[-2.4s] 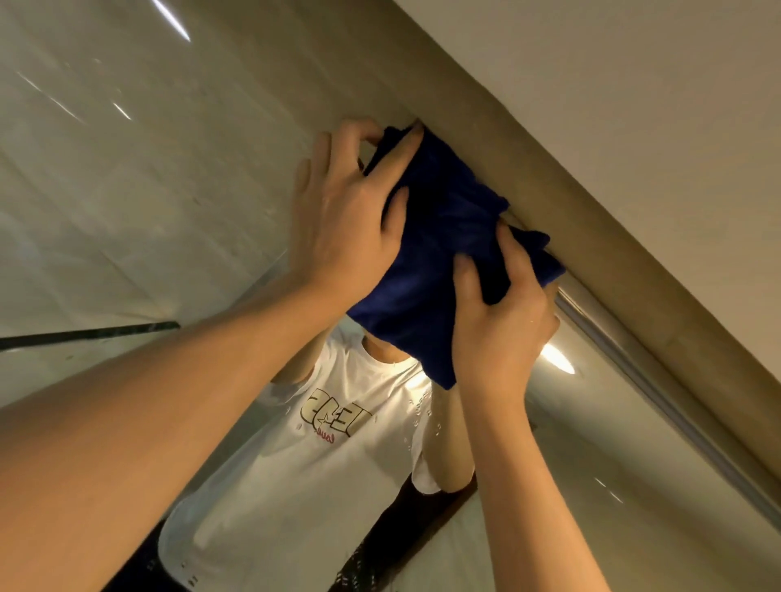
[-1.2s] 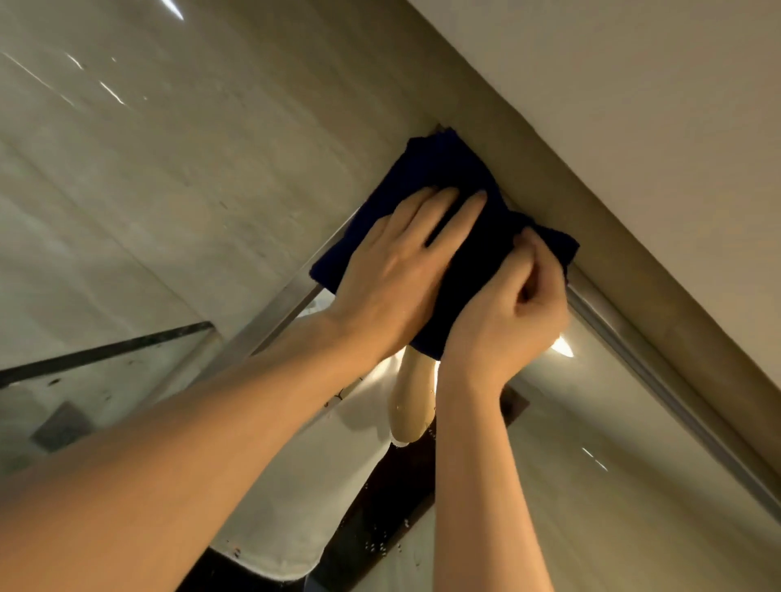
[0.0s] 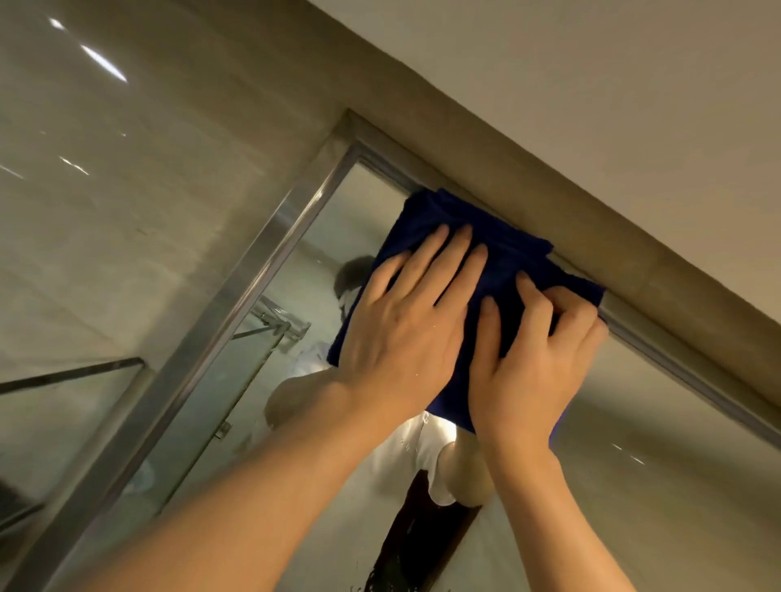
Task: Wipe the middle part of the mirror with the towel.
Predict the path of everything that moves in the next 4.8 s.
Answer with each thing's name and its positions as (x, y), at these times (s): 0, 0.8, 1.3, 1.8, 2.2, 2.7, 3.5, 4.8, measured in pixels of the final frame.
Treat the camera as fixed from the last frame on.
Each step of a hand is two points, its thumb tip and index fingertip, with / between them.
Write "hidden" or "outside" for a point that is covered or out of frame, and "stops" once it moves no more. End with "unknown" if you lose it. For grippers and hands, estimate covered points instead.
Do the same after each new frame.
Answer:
folded blue towel: (473, 299) (571, 361) (601, 392) (689, 463) outside outside outside outside
left hand: (460, 294)/(473, 243) (560, 365)/(567, 300) (584, 388)/(588, 322) (675, 458)/(690, 397) outside outside outside outside/(750, 532)
right hand: (503, 299)/(534, 279) (610, 356)/(630, 348) (634, 378)/(646, 376) (721, 437)/(742, 428) outside outside outside outside

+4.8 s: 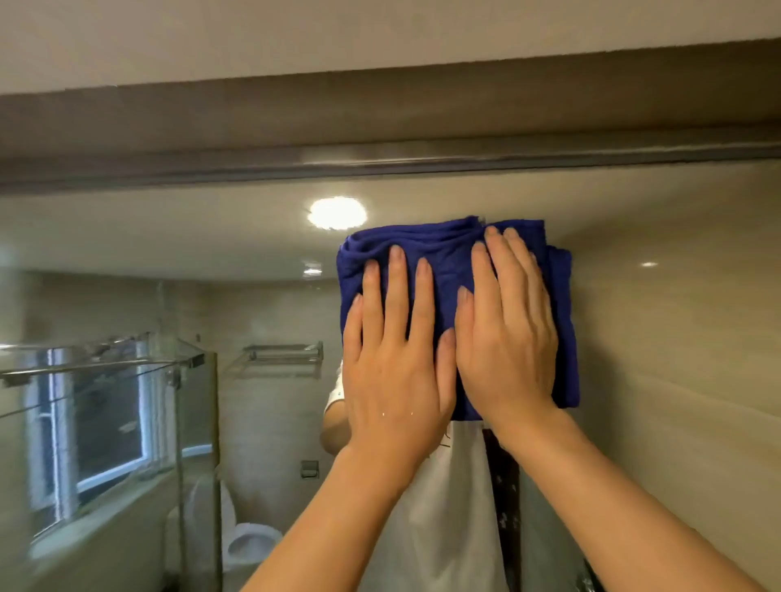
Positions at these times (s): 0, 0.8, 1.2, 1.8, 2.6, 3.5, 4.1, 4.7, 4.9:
folded blue towel: (454, 315) (167, 299) (82, 307) (17, 314) (6, 315) (75, 305) (45, 342) (154, 414) (150, 410)
left hand: (441, 324)/(414, 261) (148, 313)/(123, 256) (64, 315)/(32, 260) (0, 322)/outside outside (70, 316)/(38, 260) (39, 353)/(1, 299) (148, 428)/(117, 367) (142, 424)/(97, 368)
right hand: (475, 282)/(490, 243) (182, 273)/(185, 221) (97, 281)/(94, 228) (30, 290)/(35, 236) (23, 293)/(26, 235) (88, 272)/(87, 250) (55, 318)/(74, 284) (177, 380)/(197, 355) (169, 382)/(193, 359)

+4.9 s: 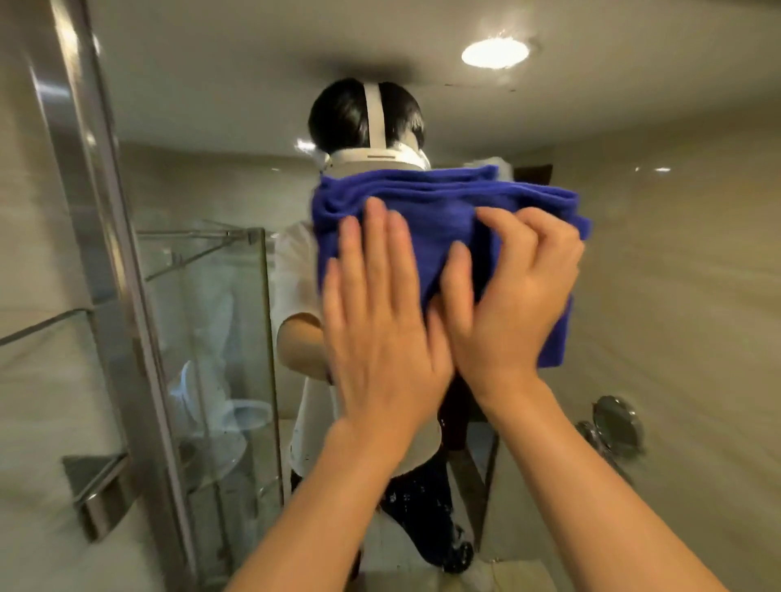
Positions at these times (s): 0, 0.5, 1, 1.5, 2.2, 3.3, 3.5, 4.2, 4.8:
folded blue towel: (442, 271) (437, 207) (649, 258) outside outside outside outside outside (739, 318)
left hand: (425, 287)/(377, 216) (430, 206)/(380, 133) (634, 262)/(609, 200) outside outside outside outside outside (722, 328)/(696, 271)
right hand: (464, 239)/(486, 213) (462, 174)/(487, 144) (676, 237)/(690, 215) outside outside outside outside outside (764, 299)/outside

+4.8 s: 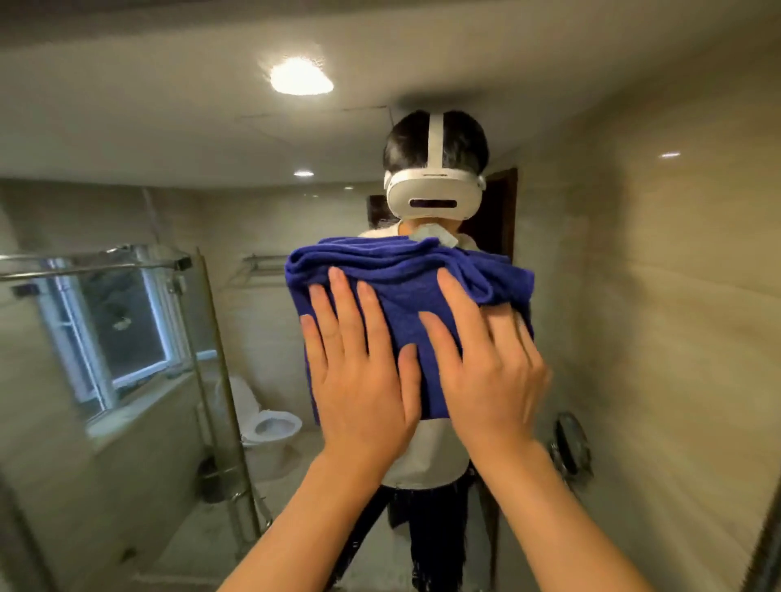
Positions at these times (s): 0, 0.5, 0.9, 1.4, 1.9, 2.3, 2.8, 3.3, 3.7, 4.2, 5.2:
folded blue towel: (409, 323) (463, 192) (323, 282) (402, 292) (37, 361) outside (115, 389) (89, 395) (258, 401) (415, 403) (731, 411)
left hand: (404, 334)/(357, 278) (450, 210)/(411, 126) (323, 292)/(269, 238) (389, 306)/(355, 238) (41, 374)/outside (11, 386)/outside (119, 412)/(73, 358) (106, 417)/(50, 372) (267, 427)/(221, 374) (414, 422)/(362, 372) (696, 440)/(677, 374)
right hand: (433, 303)/(452, 267) (499, 162)/(527, 134) (345, 257)/(359, 224) (429, 273)/(459, 248) (42, 346)/(63, 318) (6, 364)/(27, 334) (137, 391)/(148, 357) (109, 401)/(119, 361) (278, 410)/(295, 369) (442, 411)/(459, 369) (771, 431)/outside

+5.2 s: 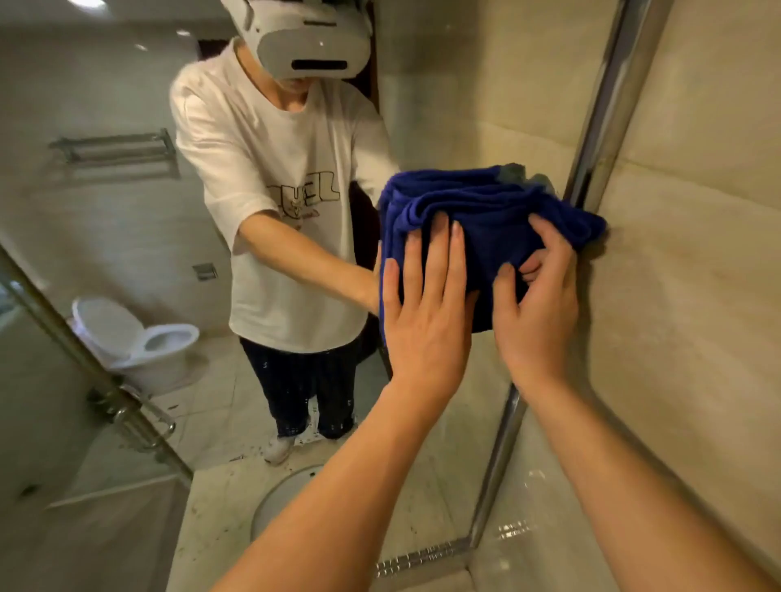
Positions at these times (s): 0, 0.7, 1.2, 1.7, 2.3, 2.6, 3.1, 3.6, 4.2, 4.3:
folded blue towel: (486, 250) (503, 254) (309, 297) (144, 343) outside outside outside outside (80, 412) (144, 400)
left hand: (463, 280)/(440, 222) (488, 275)/(482, 215) (320, 336)/(251, 291) (155, 376)/(65, 329) outside outside outside outside (111, 441)/(25, 407) (149, 431)/(93, 395)
right hand: (512, 262)/(537, 218) (522, 269)/(555, 226) (343, 299)/(354, 255) (167, 346)/(172, 308) outside outside outside outside (97, 420)/(122, 384) (167, 404)/(195, 375)

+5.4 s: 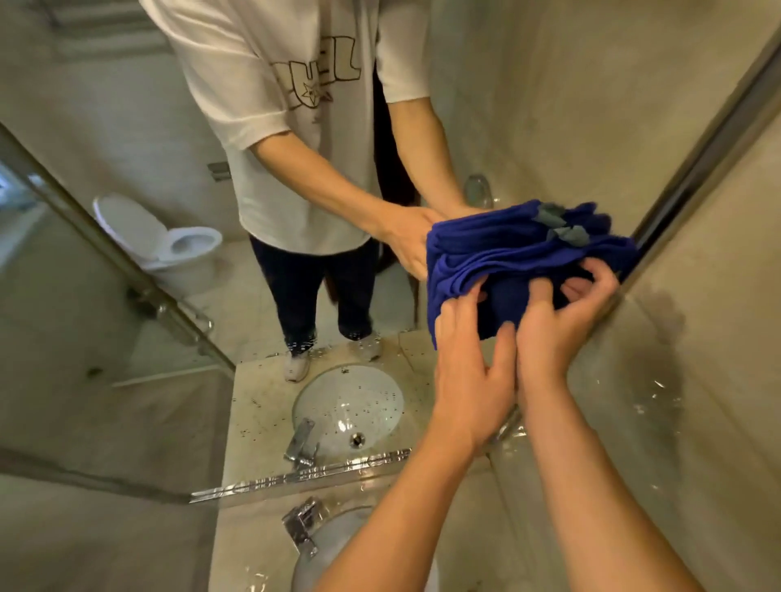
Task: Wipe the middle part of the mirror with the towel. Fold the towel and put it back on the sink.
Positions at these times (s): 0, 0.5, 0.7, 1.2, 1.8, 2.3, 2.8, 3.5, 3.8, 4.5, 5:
folded blue towel: (519, 275) (528, 283) (557, 284) (375, 311) (99, 369) outside outside outside (2, 415) outside outside
left hand: (508, 324)/(486, 278) (531, 323)/(494, 278) (574, 332)/(529, 275) (374, 355)/(336, 313) (99, 400)/(55, 364) outside outside outside outside outside outside
right hand: (540, 283)/(577, 259) (550, 284)/(589, 262) (579, 279)/(620, 259) (395, 310)/(425, 291) (130, 363)/(147, 352) outside outside (33, 398)/(57, 398) (50, 373)/(57, 379) outside outside

